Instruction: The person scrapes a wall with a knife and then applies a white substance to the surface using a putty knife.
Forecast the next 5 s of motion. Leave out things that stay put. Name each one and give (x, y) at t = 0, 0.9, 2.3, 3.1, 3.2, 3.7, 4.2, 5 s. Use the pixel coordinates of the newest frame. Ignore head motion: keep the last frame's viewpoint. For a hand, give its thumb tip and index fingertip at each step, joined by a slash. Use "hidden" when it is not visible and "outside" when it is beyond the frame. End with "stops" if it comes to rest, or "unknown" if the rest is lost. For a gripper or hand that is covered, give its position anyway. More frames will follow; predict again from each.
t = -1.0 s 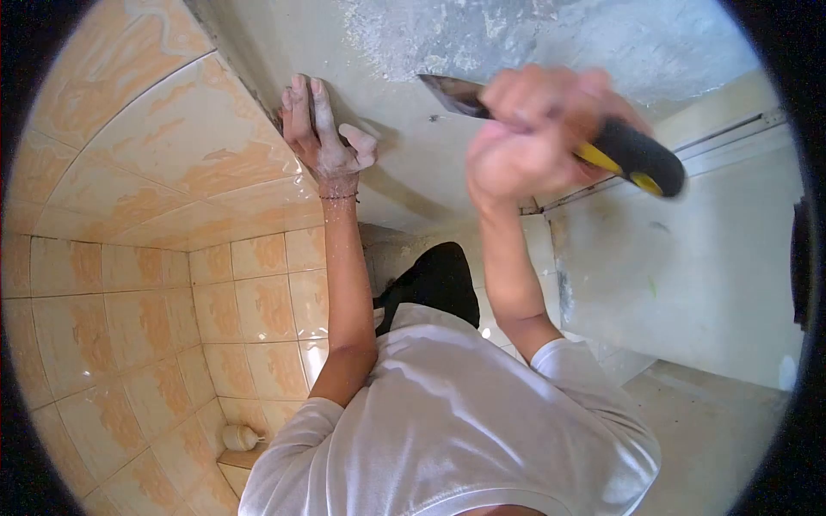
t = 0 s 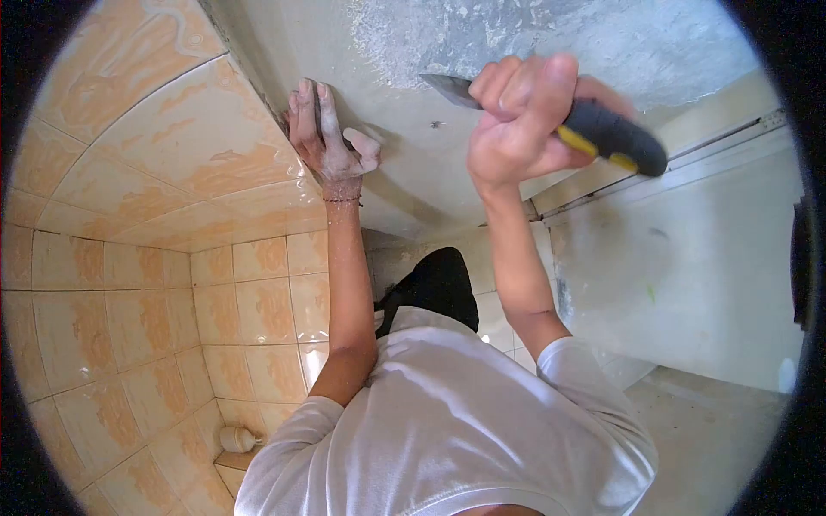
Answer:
putty knife with black and yellow handle: (568, 119) (564, 124) (599, 146) (601, 151) (591, 124) (559, 116) (569, 134) (552, 126)
right hand: (557, 59)/(578, 85) (555, 82)/(565, 95) (610, 110)/(607, 126) (607, 122)/(615, 136) (594, 91)/(604, 109) (578, 111)/(559, 130) (578, 102)/(578, 116) (551, 83)/(557, 99)

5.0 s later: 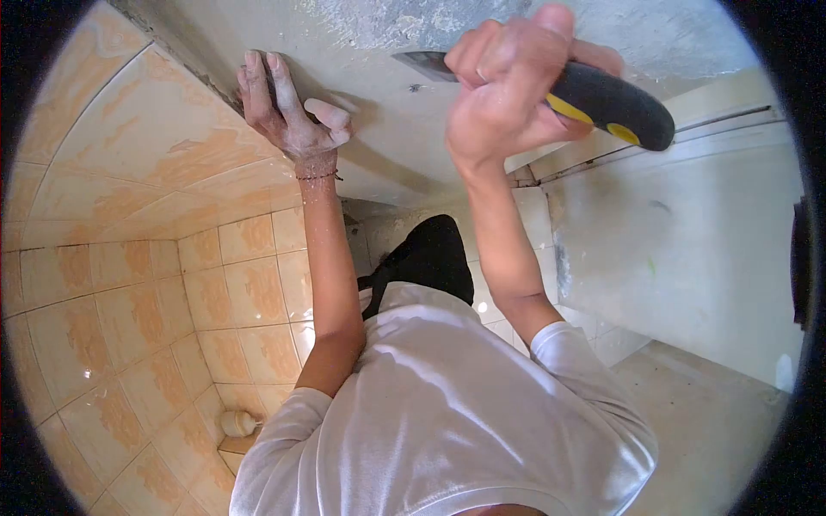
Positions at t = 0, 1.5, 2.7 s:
putty knife with black and yellow handle: (560, 88) (579, 93) (566, 137)
left hand: (319, 100)/(276, 55) (338, 103)/(275, 59) (317, 98)/(278, 56)
right hand: (559, 31)/(566, 53) (596, 24)/(592, 56) (551, 63)/(571, 91)

